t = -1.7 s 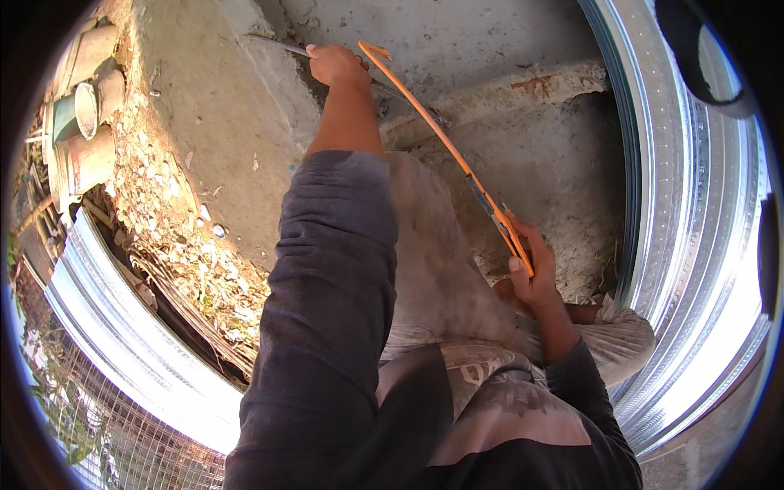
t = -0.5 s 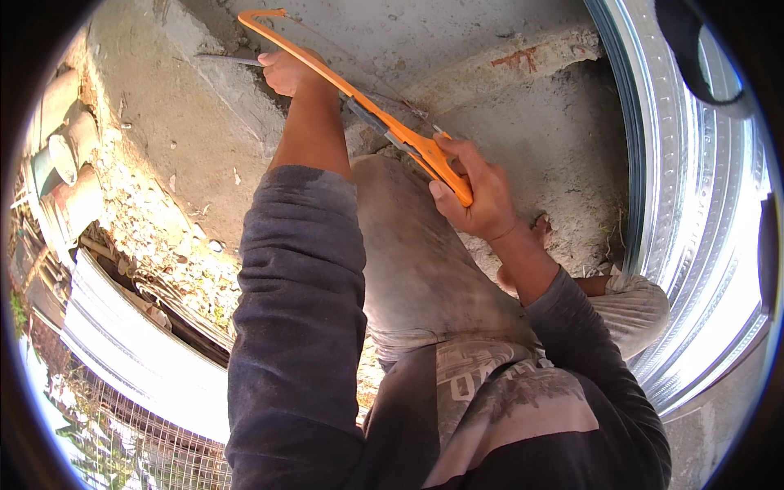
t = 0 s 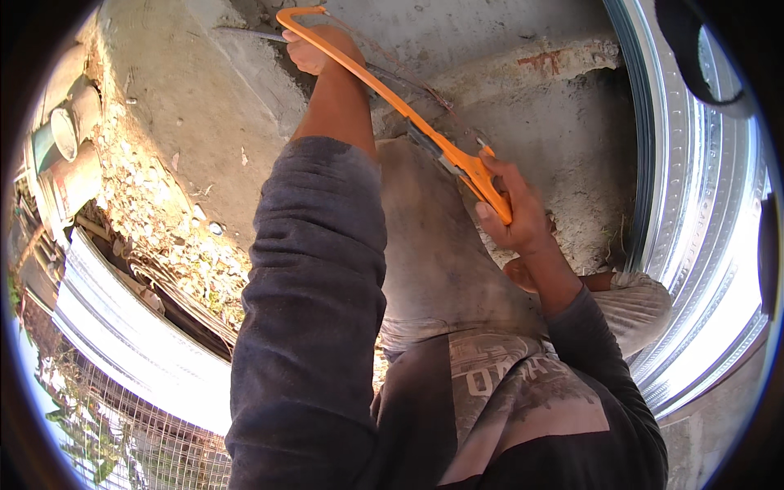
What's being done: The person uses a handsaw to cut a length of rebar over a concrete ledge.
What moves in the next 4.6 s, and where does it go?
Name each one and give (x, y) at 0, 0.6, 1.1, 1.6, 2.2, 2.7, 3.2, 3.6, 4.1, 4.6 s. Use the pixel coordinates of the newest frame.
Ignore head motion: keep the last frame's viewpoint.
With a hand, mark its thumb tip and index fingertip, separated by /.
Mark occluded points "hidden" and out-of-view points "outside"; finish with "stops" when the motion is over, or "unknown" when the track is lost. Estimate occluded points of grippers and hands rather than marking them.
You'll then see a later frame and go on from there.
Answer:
orange hacksaw: (410, 116) (462, 169) (446, 124) (467, 105) (465, 104) (474, 111) (481, 161) (443, 127) (485, 91) (458, 128)
length of rebar: (368, 66) (364, 65) (368, 66) (356, 53) (282, 46) (274, 43) (282, 41) (272, 44) (274, 32) (285, 39)
left hand: (284, 33)/(315, 38) (272, 39)/(301, 43) (277, 37)/(310, 38) (271, 34)/(298, 29) (290, 42)/(310, 36) (281, 51)/(313, 41) (282, 42)/(318, 41) (274, 44)/(308, 43) (279, 33)/(314, 27) (282, 29)/(327, 26)
right hand: (486, 209)/(495, 165) (516, 260)/(524, 219) (513, 234)/(520, 191) (524, 211)/(516, 180) (532, 227)/(523, 197) (538, 224)/(527, 194) (537, 263)/(539, 219) (507, 225)/(510, 188) (551, 198)/(531, 179) (527, 215)/(530, 177)

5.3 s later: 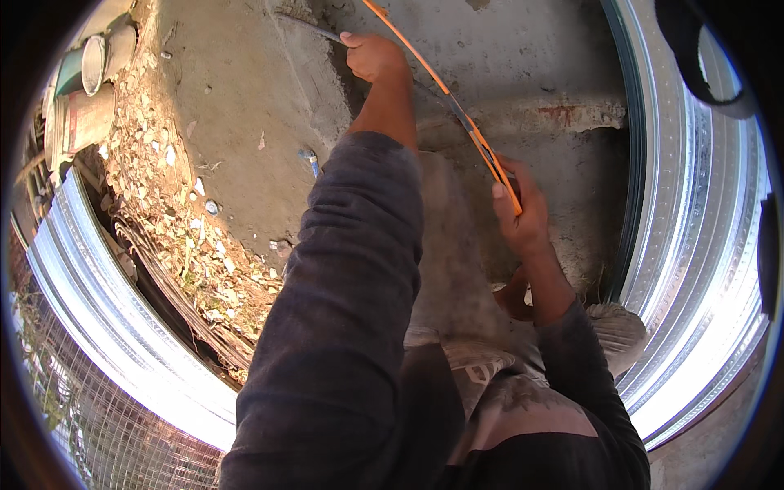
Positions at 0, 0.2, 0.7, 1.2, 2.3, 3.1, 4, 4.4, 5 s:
orange hacksaw: (450, 98) (474, 159) (483, 177) (458, 134) (463, 165) (469, 166) (473, 138) (585, 108) (566, 121)
length of rebar: (337, 38) (328, 42) (315, 42) (323, 41) (316, 42) (312, 41) (328, 34) (370, 56) (380, 59)
left hand: (339, 40)/(372, 46) (332, 44)/(368, 52) (322, 42)/(358, 52) (332, 37)/(367, 49) (327, 41)/(367, 49) (330, 40)/(367, 50) (335, 29)/(361, 36) (329, 28)/(349, 34) (524, 265)/(531, 260)
right hand: (501, 204)/(508, 178) (511, 241)/(519, 210) (518, 255)/(528, 223) (493, 227)/(507, 193) (502, 252)/(516, 218) (513, 260)/(521, 229) (522, 229)/(522, 196) (597, 203)/(598, 176) (587, 174)/(596, 144)

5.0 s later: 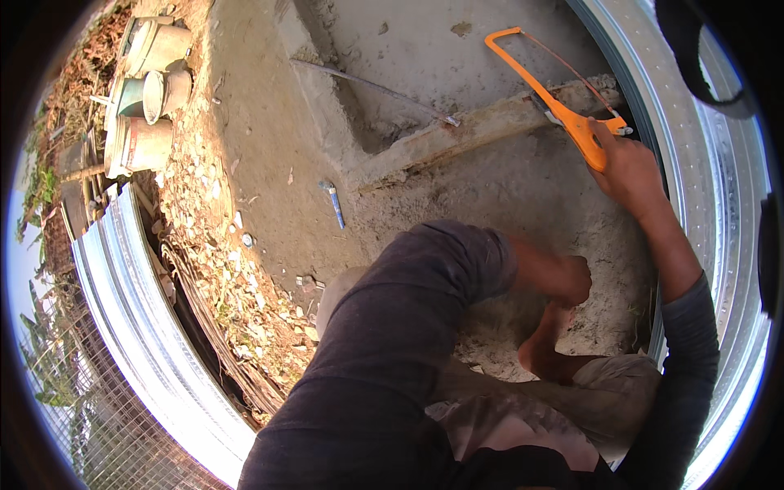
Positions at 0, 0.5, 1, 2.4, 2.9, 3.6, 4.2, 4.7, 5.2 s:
orange hacksaw: (554, 105) (540, 107) hidden hidden (548, 86) (569, 62) hidden hidden hidden
length of rebar: (377, 87) (377, 87) (377, 87) (377, 87) (377, 87) (387, 201) hidden hidden hidden
left hand: (557, 298)/(564, 292) (564, 319)/(567, 310) (551, 297)/(556, 289) (518, 260)/(516, 252) (357, 97)/(355, 105) (417, 243)/(448, 261) unknown
right hand: (594, 159)/(592, 120) (567, 141)/(566, 104) (568, 146)/(573, 113) (574, 159)/(580, 130) (583, 150)/(590, 116) (625, 154)/(634, 128) unknown

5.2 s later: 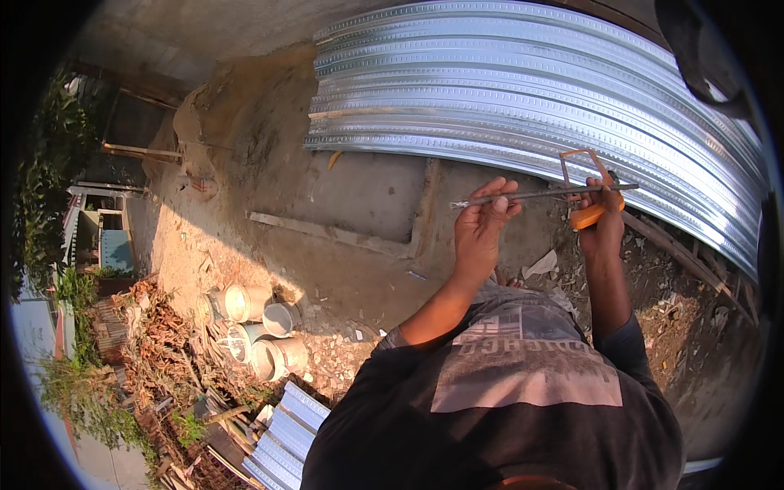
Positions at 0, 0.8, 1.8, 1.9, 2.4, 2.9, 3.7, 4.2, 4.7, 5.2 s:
orange hacksaw: (592, 184) (602, 260) (586, 273) (588, 285) (589, 335) (562, 325) (563, 311) (534, 275) (523, 215) (554, 253)
length of rebar: (545, 194) (579, 236) (610, 246) (608, 235) (515, 263) (464, 241) (390, 269) (361, 279) (344, 326) (355, 287)
left hand: (499, 200)/(503, 183) (557, 226)/(565, 197) (608, 258)/(624, 225) (612, 249)/(618, 218) (623, 247)/(620, 230) (479, 254)/(457, 257) (399, 290)/(404, 284) (361, 277)/(369, 281) (337, 320)/(351, 322) (354, 282)/(366, 290)
right hand: (608, 185)/(599, 180) (624, 258)/(619, 247) (598, 267)/(590, 268) (599, 277)/(591, 278) (582, 333)/(582, 344) (556, 331)/(560, 335) (557, 320)/(560, 322) (532, 283)/(544, 284) (535, 234)/(549, 230) (560, 257)/(570, 259)

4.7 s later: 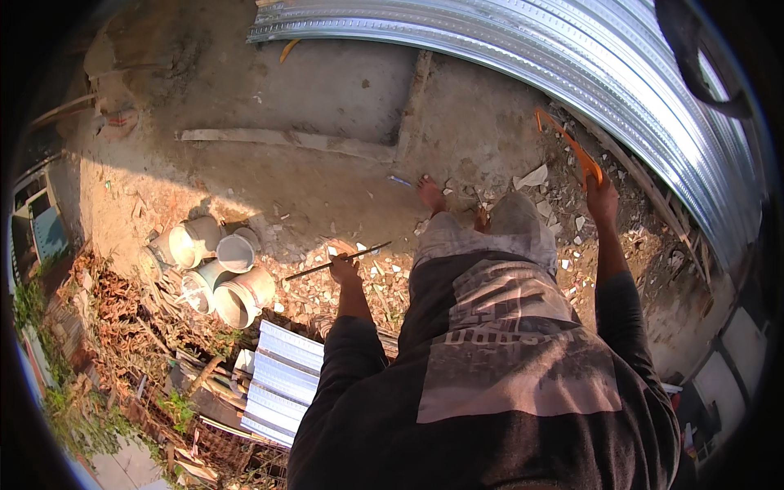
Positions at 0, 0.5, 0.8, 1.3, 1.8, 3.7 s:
orange hacksaw: (573, 147) (577, 181) (557, 195) (569, 144) (582, 190) (369, 125)
length of rebar: (339, 260) (355, 213) (368, 233) (388, 219) (383, 196) (234, 277)
left hand: (329, 254)/(345, 254) (356, 207)/(368, 215) (368, 222)/(378, 232) (395, 212)/(405, 224) (389, 186)/(394, 198) (231, 276)/(243, 281)
right hand: (589, 172)/(596, 169) (585, 188)/(590, 189) (561, 197)/(566, 202) (574, 156)/(577, 161) (580, 191)/(584, 199) (356, 124)/(371, 126)

